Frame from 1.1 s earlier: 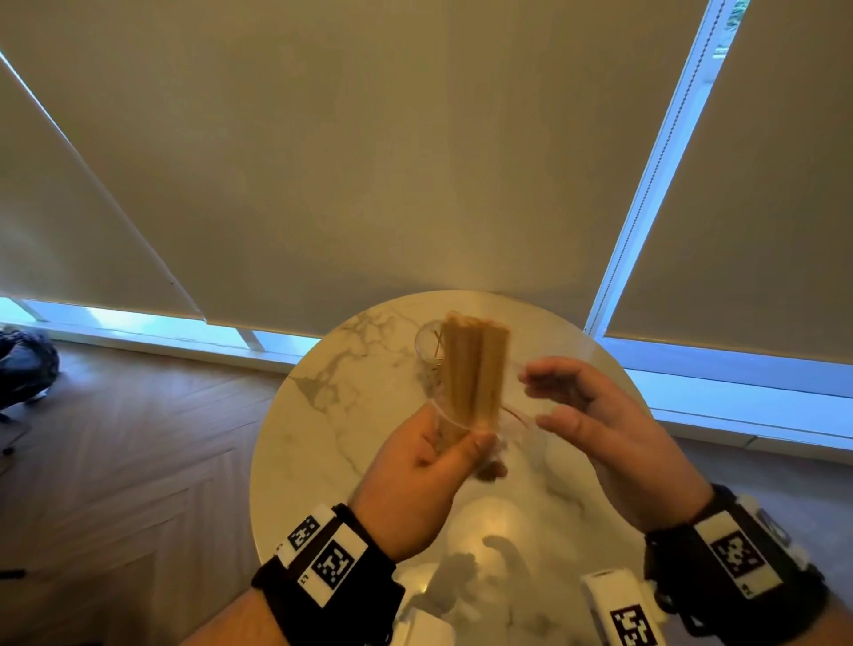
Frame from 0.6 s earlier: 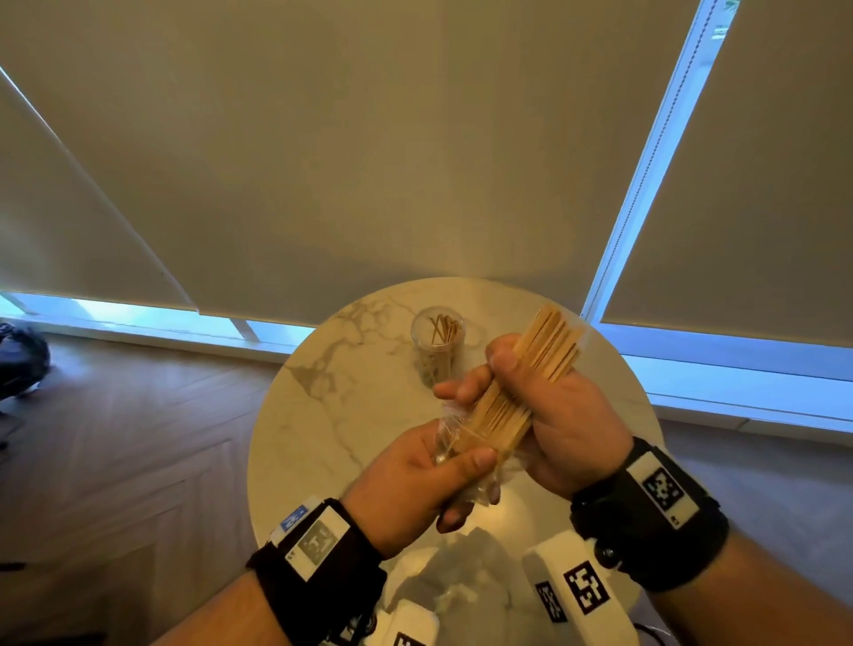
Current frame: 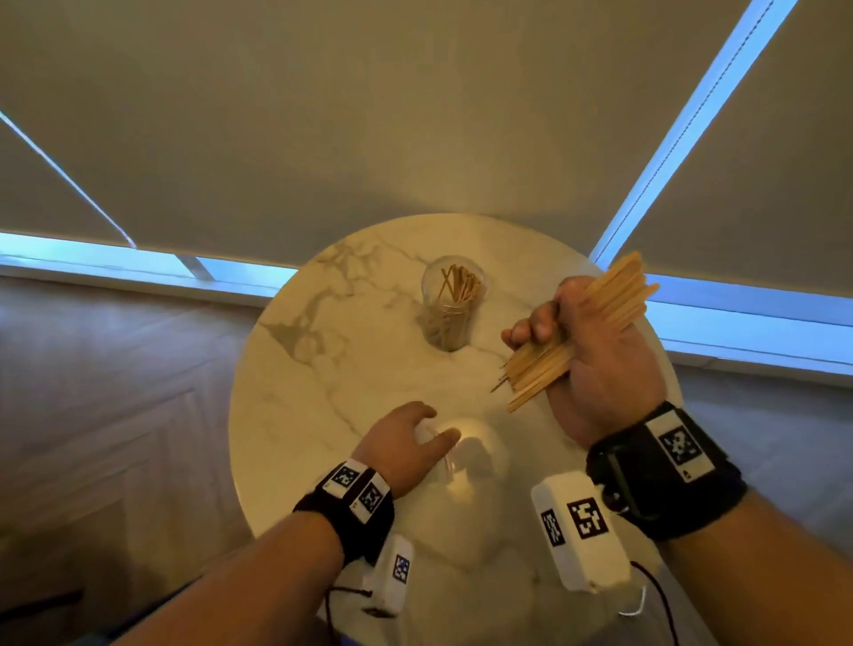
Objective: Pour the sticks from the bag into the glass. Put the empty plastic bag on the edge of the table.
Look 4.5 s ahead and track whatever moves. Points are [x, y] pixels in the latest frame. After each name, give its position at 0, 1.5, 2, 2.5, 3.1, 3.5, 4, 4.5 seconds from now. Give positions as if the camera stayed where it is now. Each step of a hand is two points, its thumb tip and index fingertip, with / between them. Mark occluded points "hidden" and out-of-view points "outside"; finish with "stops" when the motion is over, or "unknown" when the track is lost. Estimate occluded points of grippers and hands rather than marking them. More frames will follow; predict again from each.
bundle of wooden sticks: [576, 333] [487, 270] [453, 278] [444, 283] [454, 281] [448, 284] [452, 294] [452, 294]
clear plastic bag: [456, 459] [426, 429] [426, 429] [426, 429] [426, 429] [426, 429] [426, 429] [440, 417]
left hand: [459, 426]/[441, 412] [445, 304]/[425, 255] [454, 305]/[439, 255] [453, 306]/[439, 256] [444, 308]/[437, 258] [444, 304]/[435, 258] [406, 427]/[393, 409] [374, 424]/[363, 422]
right hand: [566, 285]/[556, 308] [478, 223]/[483, 238] [419, 278]/[446, 250] [446, 262]/[448, 274] [423, 288]/[429, 293] [426, 282]/[432, 289] [453, 413]/[460, 421] [493, 375]/[490, 382]

